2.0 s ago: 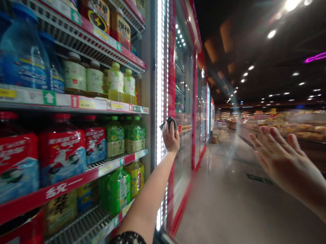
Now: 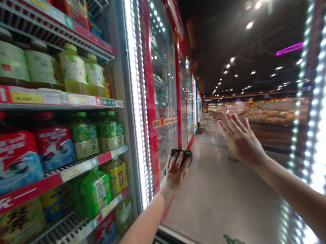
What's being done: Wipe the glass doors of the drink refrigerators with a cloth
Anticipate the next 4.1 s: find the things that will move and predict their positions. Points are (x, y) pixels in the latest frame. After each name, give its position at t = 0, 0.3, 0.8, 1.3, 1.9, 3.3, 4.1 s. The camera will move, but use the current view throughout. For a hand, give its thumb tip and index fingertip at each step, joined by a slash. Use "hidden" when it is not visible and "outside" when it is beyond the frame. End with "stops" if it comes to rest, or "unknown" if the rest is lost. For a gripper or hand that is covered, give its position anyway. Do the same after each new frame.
dark cleaning cloth: (179, 159) (194, 142) (208, 128) (221, 122) (235, 89) (260, 165) (273, 196)
left hand: (186, 166)/(190, 157) (201, 152)/(204, 140) (216, 138)/(221, 125) (228, 134)/(237, 121) (247, 100)/(256, 80) (269, 179)/(288, 179) (276, 205)/(300, 214)
right hand: (226, 135)/(219, 121) (226, 133)/(218, 119) (250, 150)/(232, 140) (273, 153)/(254, 145) (297, 155)/(271, 146) outside/(312, 169) outside/(325, 166)

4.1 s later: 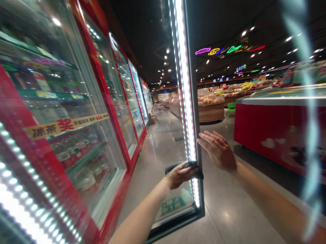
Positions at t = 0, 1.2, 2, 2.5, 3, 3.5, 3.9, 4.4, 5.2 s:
dark cleaning cloth: (184, 170) (145, 164) (111, 176) (68, 204) (53, 222) (25, 205) outside outside (118, 216)
left hand: (186, 176)/(197, 175) (148, 175)/(158, 170) (120, 184)/(122, 173) (92, 204)/(77, 199) (72, 216)/(50, 217) (50, 202)/(26, 198) outside outside (125, 217)/(128, 207)
right hand: (208, 147)/(197, 140) (177, 164)/(163, 161) (158, 177)/(142, 174) (148, 186)/(136, 180) (136, 195)/(120, 190) (137, 197)/(122, 192) (137, 199)/(121, 193) (141, 197)/(124, 193) (151, 184)/(135, 183)

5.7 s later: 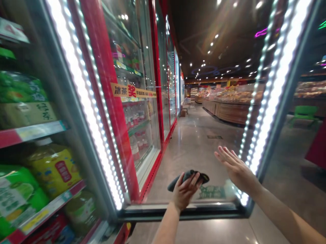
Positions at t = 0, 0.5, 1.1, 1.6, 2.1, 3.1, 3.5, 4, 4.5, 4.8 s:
dark cleaning cloth: (188, 180) (205, 163) (225, 171) (219, 185) (210, 186) (185, 156) (182, 196) (167, 203) (153, 204) (165, 202)
left hand: (192, 186)/(202, 181) (208, 172)/(219, 167) (232, 177)/(242, 174) (231, 189)/(234, 183) (217, 193)/(223, 194) (188, 169)/(197, 162) (186, 203)/(192, 196) (167, 197)/(159, 191) (159, 195)/(148, 193) (170, 191)/(160, 184)
right hand: (230, 165)/(216, 154) (239, 172)/(226, 163) (274, 171)/(258, 167) (271, 173)/(257, 168) (252, 165)/(242, 156) (220, 175)/(213, 161) (212, 177)/(211, 164) (205, 179)/(209, 167) stops

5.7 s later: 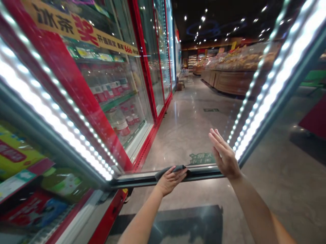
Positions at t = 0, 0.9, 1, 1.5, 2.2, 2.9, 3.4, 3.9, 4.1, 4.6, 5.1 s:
dark cleaning cloth: (172, 173) (261, 107) (250, 127) (231, 164) (320, 30) hidden hidden hidden hidden hidden hidden
left hand: (178, 180)/(187, 175) (265, 124)/(289, 121) (255, 139)/(273, 140) (238, 168)/(245, 168) (325, 54)/outside unknown
right hand: (213, 148)/(210, 134) outside outside outside outside unknown

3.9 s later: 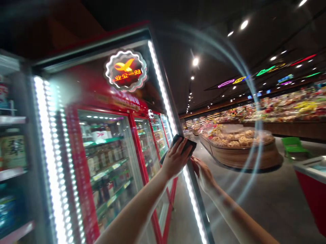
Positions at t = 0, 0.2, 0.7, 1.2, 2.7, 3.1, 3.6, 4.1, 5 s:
dark cleaning cloth: (179, 148) (172, 126) (159, 147) hidden hidden hidden hidden hidden hidden
red-framed glass fridge door with glowing logo: (130, 186) (129, 193) (114, 240) outside outside hidden hidden hidden outside
left hand: (187, 157)/(191, 147) (184, 134)/(186, 123) (186, 166)/(187, 153) (56, 35)/(83, 9) unknown
right hand: (193, 159)/(187, 156) (196, 160)/(189, 160) (198, 186)/(185, 175) outside unknown

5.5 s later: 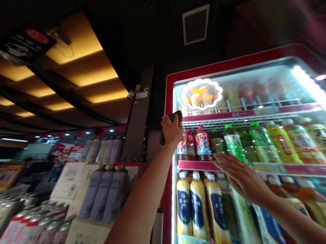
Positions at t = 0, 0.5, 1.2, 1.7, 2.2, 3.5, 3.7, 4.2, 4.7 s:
dark cleaning cloth: (172, 124) (187, 122) (195, 135) (202, 129) (216, 116) (268, 120) (254, 128) (310, 116) (295, 101)
left hand: (181, 123)/(177, 115) (198, 122)/(195, 113) (207, 141)/(211, 130) (214, 133)/(214, 125) (231, 116)/(226, 106) (288, 121)/(282, 108) (273, 133)/(268, 120) outside (320, 95)/(305, 86)
right hand: (227, 171)/(212, 162) (228, 172)/(212, 162) (229, 171)/(214, 162) (230, 172)/(214, 162) (248, 170)/(231, 164) outside/(317, 158) outside outside outside

